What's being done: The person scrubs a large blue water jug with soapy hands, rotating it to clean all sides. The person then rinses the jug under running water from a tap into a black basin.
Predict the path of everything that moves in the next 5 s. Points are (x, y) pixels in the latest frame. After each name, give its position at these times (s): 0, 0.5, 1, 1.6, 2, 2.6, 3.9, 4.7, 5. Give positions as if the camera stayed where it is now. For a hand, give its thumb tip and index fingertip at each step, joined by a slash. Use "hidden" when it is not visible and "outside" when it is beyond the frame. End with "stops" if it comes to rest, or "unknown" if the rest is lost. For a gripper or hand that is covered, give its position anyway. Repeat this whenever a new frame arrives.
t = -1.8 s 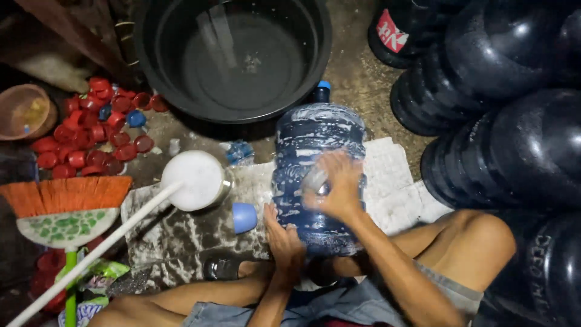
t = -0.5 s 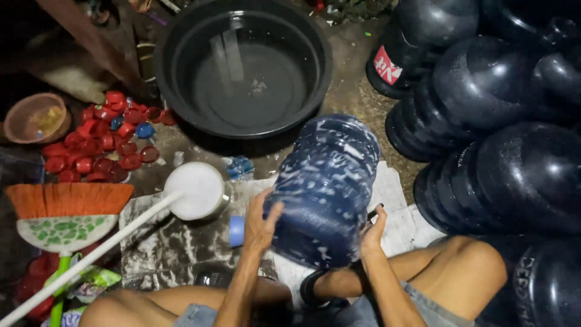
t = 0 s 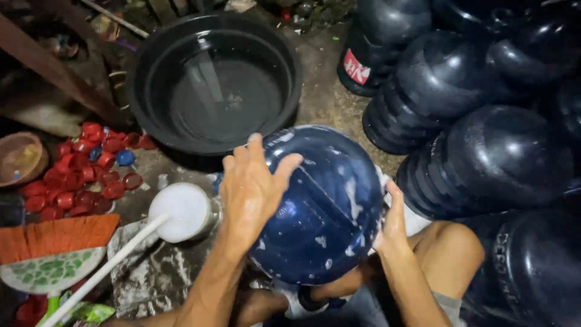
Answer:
large blue water jug: (313, 205) (280, 170) (280, 173) (279, 170) (264, 169) (275, 167) (273, 177) (259, 173) (261, 172)
small scrub brush: (384, 195) (311, 131) (307, 148) (279, 225) (302, 139) (301, 207) (241, 176) (247, 225) (277, 230)
left hand: (297, 156)/(254, 139) (247, 114)/(220, 119) (247, 109)/(220, 117) (234, 114)/(207, 124) (219, 118)/(191, 131) (227, 118)/(200, 133) (244, 115)/(240, 111) (225, 119)/(212, 108) (221, 111)/(200, 117)
right hand: (388, 184)/(370, 184) (302, 175)/(310, 113) (296, 188)/(299, 123) (279, 228)/(263, 154) (287, 183)/(285, 123) (301, 234)/(293, 168) (245, 218)/(221, 147) (257, 246)/(234, 180) (275, 248)/(275, 181)

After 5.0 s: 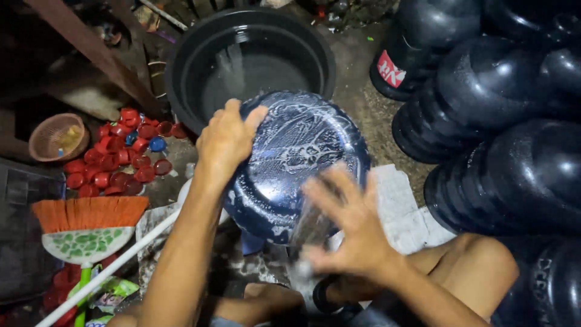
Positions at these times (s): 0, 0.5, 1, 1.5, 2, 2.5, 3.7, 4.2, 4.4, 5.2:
large blue water jug: (295, 169) (295, 168) (296, 168) (299, 166) (307, 165) (310, 166) (306, 159) (303, 158) (314, 156) (324, 154)
small scrub brush: (310, 229) (319, 203) (368, 134) (369, 149) (355, 171) (391, 168) (340, 105) (327, 121) (270, 89) hidden
left hand: (262, 105)/(239, 109) (259, 108)/(231, 110) (259, 109)/(229, 112) (259, 106)/(234, 112) (267, 106)/(242, 107) (279, 118)/(262, 101) (265, 132)/(269, 115) (336, 131)/(328, 95) (273, 125)/(271, 102) (213, 219)/(217, 221)
right hand: (307, 246)/(312, 180) (315, 231)/(317, 166) (363, 141)/(379, 108) (354, 160)/(386, 123) (333, 186)/(371, 147) (385, 178)/(411, 150) (329, 123)/(342, 79) (316, 160)/(330, 91) (334, 167)/(339, 110) (354, 202)/(348, 128)

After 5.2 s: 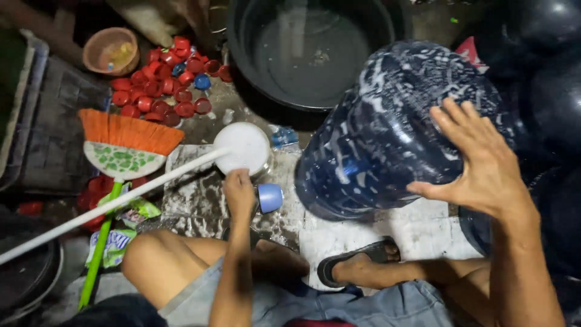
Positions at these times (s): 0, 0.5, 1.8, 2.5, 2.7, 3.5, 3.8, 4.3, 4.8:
large blue water jug: (395, 132) (398, 136) (378, 134) (377, 145) (373, 145) (385, 147) (380, 151) (380, 149) (370, 149)
left hand: (244, 170)/(246, 173) (251, 134)/(257, 135) (419, 154)/(415, 124) (421, 170)/(436, 130) (406, 138)/(389, 86) (339, 110)/(317, 77) (385, 176)/(386, 150) (382, 191)/(382, 150) (329, 137)/(316, 103)
right hand: (412, 192)/(433, 109) (411, 177)/(411, 125) (450, 139)/(452, 119) (456, 133)/(468, 99) (454, 130)/(466, 97) (461, 131)/(466, 103) (459, 139)/(459, 115) (452, 130)/(466, 99) (428, 166)/(462, 146)

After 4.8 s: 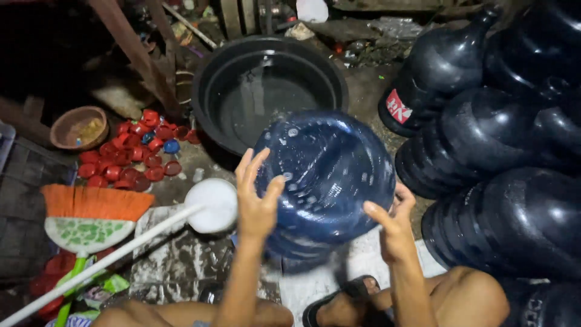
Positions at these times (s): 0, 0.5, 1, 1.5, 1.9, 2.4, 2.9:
large blue water jug: (321, 186) (322, 183) (322, 167) (324, 168) (333, 172) (327, 205) (343, 208)
left hand: (283, 180)/(270, 154) (261, 143)/(262, 127) (293, 163)/(281, 139) (267, 145)/(266, 133) (298, 175)/(291, 157) (273, 186)/(267, 176) (270, 202)/(274, 204)
right hand: (371, 194)/(395, 175) (371, 153)/(368, 130) (374, 146)/(380, 128) (383, 154)/(390, 132) (403, 177)/(408, 154) (399, 210)/(396, 202) (384, 222)/(403, 189)

